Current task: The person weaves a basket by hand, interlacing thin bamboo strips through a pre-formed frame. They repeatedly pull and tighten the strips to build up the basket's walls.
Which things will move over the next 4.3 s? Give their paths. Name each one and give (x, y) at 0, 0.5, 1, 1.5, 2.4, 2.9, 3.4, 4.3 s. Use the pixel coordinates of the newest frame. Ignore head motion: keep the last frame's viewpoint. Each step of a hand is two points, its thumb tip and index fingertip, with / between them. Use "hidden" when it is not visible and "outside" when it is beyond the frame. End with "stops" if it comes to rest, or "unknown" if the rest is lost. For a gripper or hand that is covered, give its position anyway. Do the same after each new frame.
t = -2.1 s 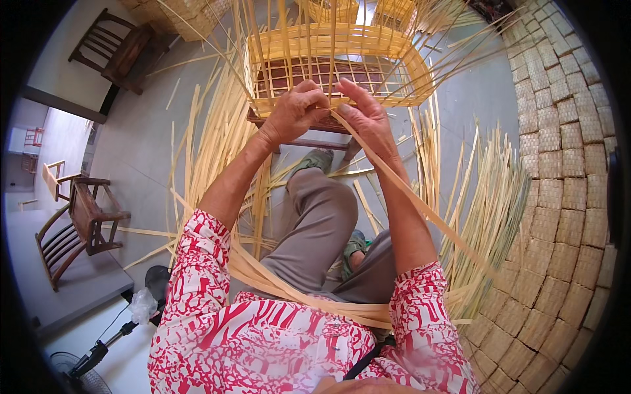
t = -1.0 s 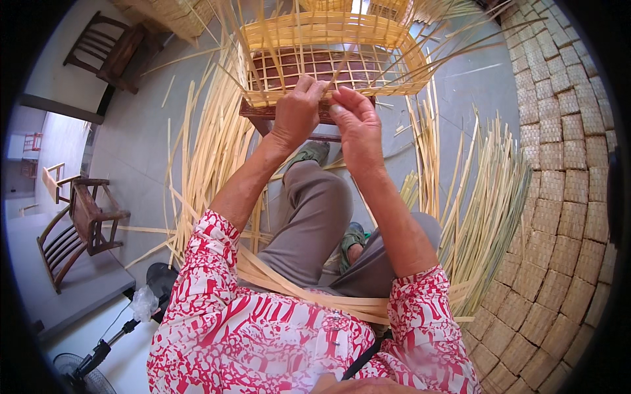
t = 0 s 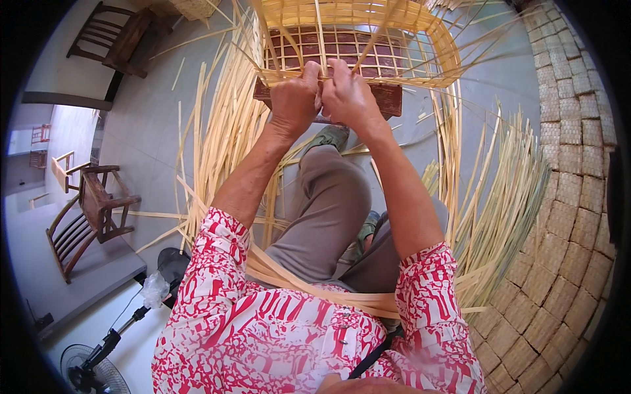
partly woven rectangular bamboo basket: (353, 44) (350, 45) (351, 40) (353, 38) (322, 54) (322, 56) (322, 54) (330, 53)
flat bamboo weaving strip: hidden hidden hidden hidden hidden (425, 119) (415, 148) (421, 202)
long thin bamboo weaving strip: (458, 100) (468, 110) (463, 110) (475, 102) hidden hidden hidden (425, 121)
left hand: (323, 82)/(315, 76) (328, 80)/(322, 76) (325, 72)/(323, 69) (318, 64)/(318, 64) (306, 139)/(310, 127) (341, 102)/(344, 93) (352, 103)/(351, 98) (349, 97)/(346, 91)
right hand: (328, 80)/(331, 68) (332, 68)/(336, 63) (337, 77)/(331, 62) (331, 90)/(328, 58) (383, 91)/(381, 94) (398, 107)/(403, 100) (390, 90)/(375, 81) (394, 87)/(399, 67)

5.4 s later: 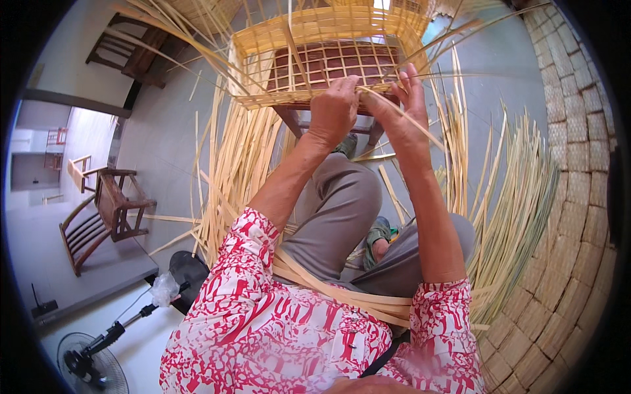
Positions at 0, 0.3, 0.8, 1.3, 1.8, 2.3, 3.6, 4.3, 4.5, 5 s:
partly woven rectangular bamboo basket: (327, 57) (324, 57) (329, 60) (325, 56) (323, 53) (321, 49) (323, 65) (326, 91) (319, 85) (331, 59)
flat bamboo weaving strip: (409, 120) (449, 85) (458, 123) (407, 123) (477, 146) (428, 185) (450, 133) (257, 86) (253, 72) (234, 37)
long thin bamboo weaving strip: (449, 75) hidden hidden hidden hidden (513, 91) hidden hidden hidden (220, 16)
left hand: (358, 92)/(357, 84) (343, 85)/(339, 84) (316, 117)/(318, 102) (393, 107)/(401, 98) (395, 96)/(394, 91) (391, 93)/(390, 90) (357, 118)/(357, 115) (348, 147)/(351, 138) (340, 143)/(343, 130) (324, 112)/(323, 109)
right hand: (372, 91)/(403, 67) (408, 97)/(401, 98) (418, 98)/(415, 101) (415, 108)/(420, 102) (427, 93)/(420, 78) (419, 80)/(411, 84) (374, 123)/(390, 122) (363, 143)/(375, 136) (357, 136)/(369, 128) (378, 123)/(376, 118)

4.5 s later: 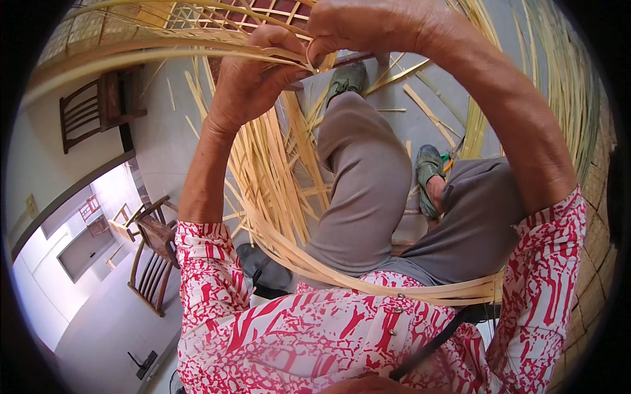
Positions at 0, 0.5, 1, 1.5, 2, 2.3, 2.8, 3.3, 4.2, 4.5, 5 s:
partly woven rectangular bamboo basket: (232, 20) outside outside outside outside outside outside outside outside outside outside
flat bamboo weaving strip: (148, 57) (139, 41) (407, 32) (390, 18) (402, 61) (387, 37) (418, 38) (413, 38) outside outside outside
long thin bamboo weaving strip: hidden (92, 41) (94, 73) (99, 64) (95, 81) (96, 75) (96, 72) (92, 107) (96, 130) (87, 118) (138, 121)
left hand: (303, 67)/(294, 51) (272, 45)/(269, 43) (282, 41)/(278, 41) (280, 39)/(278, 41) (278, 41)/(276, 40) (279, 40)/(276, 40) (280, 41)/(275, 41) (277, 41)/(273, 42) (278, 43)/(269, 48) (274, 38)/(265, 40) (289, 28)/(280, 33)
right hand: (316, 48)/(332, 33) (338, 21)/(333, 17) outside outside/(299, 9) outside outside outside outside outside outside outside

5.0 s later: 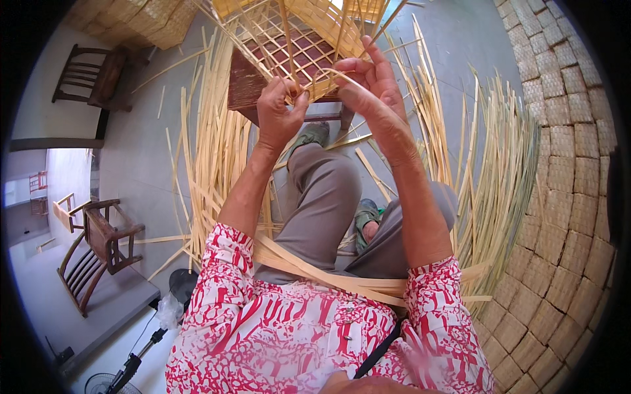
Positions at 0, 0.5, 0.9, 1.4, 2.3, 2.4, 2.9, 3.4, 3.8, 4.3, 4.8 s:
partly woven rectangular bamboo basket: (296, 39) (287, 54) (289, 57) (286, 61) (283, 63) (284, 63) (275, 49) (280, 43) (279, 48) (273, 62) (274, 75)
flat bamboo weaving strip: (360, 89) (337, 86) (338, 86) (335, 86) (335, 86) (338, 87) (331, 98) (348, 121) (341, 99) (336, 84) (301, 90)
long thin bamboo weaving strip: (182, 130) (213, 150) hidden hidden (141, 119) (141, 119) (141, 119) (141, 119) (259, 103) (441, 124) hidden
left hand: (305, 93)/(298, 95) (260, 108)/(249, 79) (259, 105)/(237, 74) (245, 101)/(239, 74) (241, 112)/(221, 99) (282, 123)/(286, 109) (309, 96)/(312, 91) (311, 100)/(312, 97) (308, 90)/(309, 86) (310, 85)/(310, 82) (286, 102)/(279, 84)
right hand: (346, 83)/(361, 40) (354, 80)/(352, 83) (354, 83)/(349, 79) (348, 85)/(345, 80) (340, 87)/(338, 83) (340, 89)/(337, 85) (333, 98)/(330, 91) (320, 92)/(320, 62) (332, 73)/(331, 76) (335, 81)/(336, 81) (323, 89)/(320, 87)

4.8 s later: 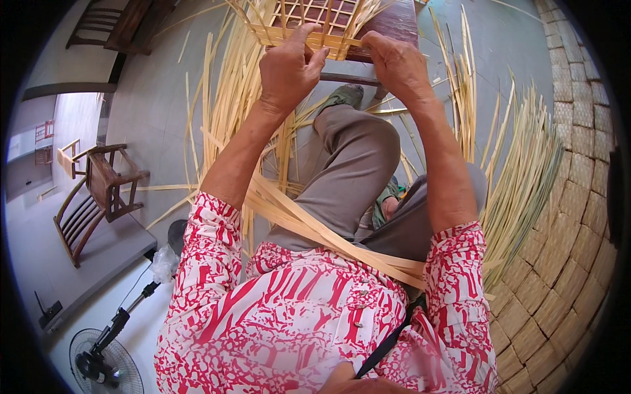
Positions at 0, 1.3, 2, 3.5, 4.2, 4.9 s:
partly woven rectangular bamboo basket: (317, 20) (338, 9) (340, 8) (318, 24) stops
flat bamboo weaving strip: (345, 41) (329, 44) (335, 43) (339, 46) (337, 47) hidden
left hand: (326, 50)/(322, 30) (279, 37)/(277, 27) (280, 29)/(278, 33) (307, 49)/(297, 25) (313, 51)/(310, 36) (326, 59)/(332, 51)
right hand: (368, 45)/(365, 43) (363, 51)/(360, 47) (366, 52)/(362, 48) (363, 50)/(358, 47) (360, 51)/(352, 46) (356, 58)/(365, 62)

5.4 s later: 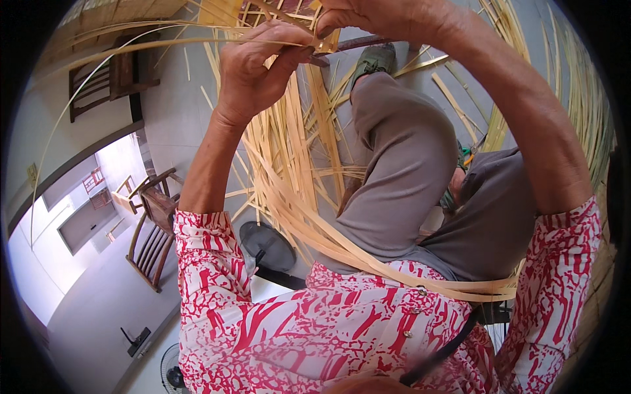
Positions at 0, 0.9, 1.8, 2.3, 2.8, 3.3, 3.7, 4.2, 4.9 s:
partly woven rectangular bamboo basket: (271, 15) outside outside outside outside outside outside outside outside
flat bamboo weaving strip: hidden hidden hidden hidden hidden outside (317, 2) outside outside
long thin bamboo weaving strip: hidden hidden hidden hidden hidden hidden (138, 56) (119, 76) (121, 52)
left hand: (308, 49)/(312, 41) (303, 24)/(298, 12) (275, 6)/(270, 6) (279, 7)/(275, 6) (281, 5)/(276, 5) (283, 7)/(281, 8) (282, 8)/(281, 6) (277, 4)/(275, 3) (267, 3)/outside
right hand: (327, 24)/(354, 13) (335, 7)/(346, 3) outside outside outside outside outside outside outside

